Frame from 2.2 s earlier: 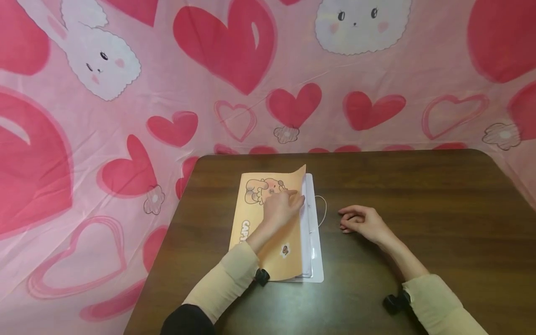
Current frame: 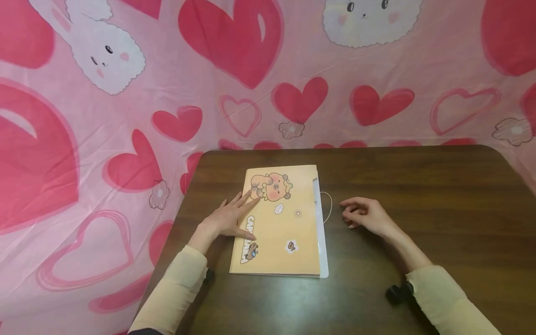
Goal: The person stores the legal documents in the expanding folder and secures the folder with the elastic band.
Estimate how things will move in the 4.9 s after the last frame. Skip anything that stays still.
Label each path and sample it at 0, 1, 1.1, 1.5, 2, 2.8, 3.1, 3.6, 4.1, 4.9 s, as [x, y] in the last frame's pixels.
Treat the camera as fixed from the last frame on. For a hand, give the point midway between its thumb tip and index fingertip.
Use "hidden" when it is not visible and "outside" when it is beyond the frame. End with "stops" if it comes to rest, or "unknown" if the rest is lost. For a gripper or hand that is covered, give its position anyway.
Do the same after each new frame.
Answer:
white elastic band loop: [331, 207] [335, 210] [336, 210] [335, 209] [335, 211] [332, 209] [325, 205] [320, 202] [312, 202] hidden
right hand: [343, 211] [346, 210] [348, 209] [348, 210] [343, 211] [332, 205] [328, 202] [321, 202] [312, 206] [294, 220]

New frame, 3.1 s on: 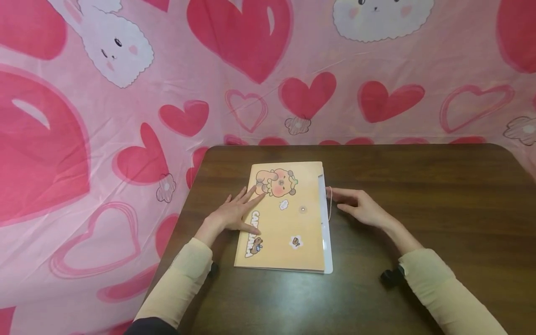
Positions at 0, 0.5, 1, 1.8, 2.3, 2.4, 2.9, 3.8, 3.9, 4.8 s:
white elastic band loop: [331, 202] [325, 199] [318, 199] hidden hidden hidden [310, 208] [313, 205] stops
right hand: [334, 199] [326, 199] [318, 203] [299, 216] [306, 211] [311, 215] [309, 215] [313, 207] [313, 207] [311, 202]

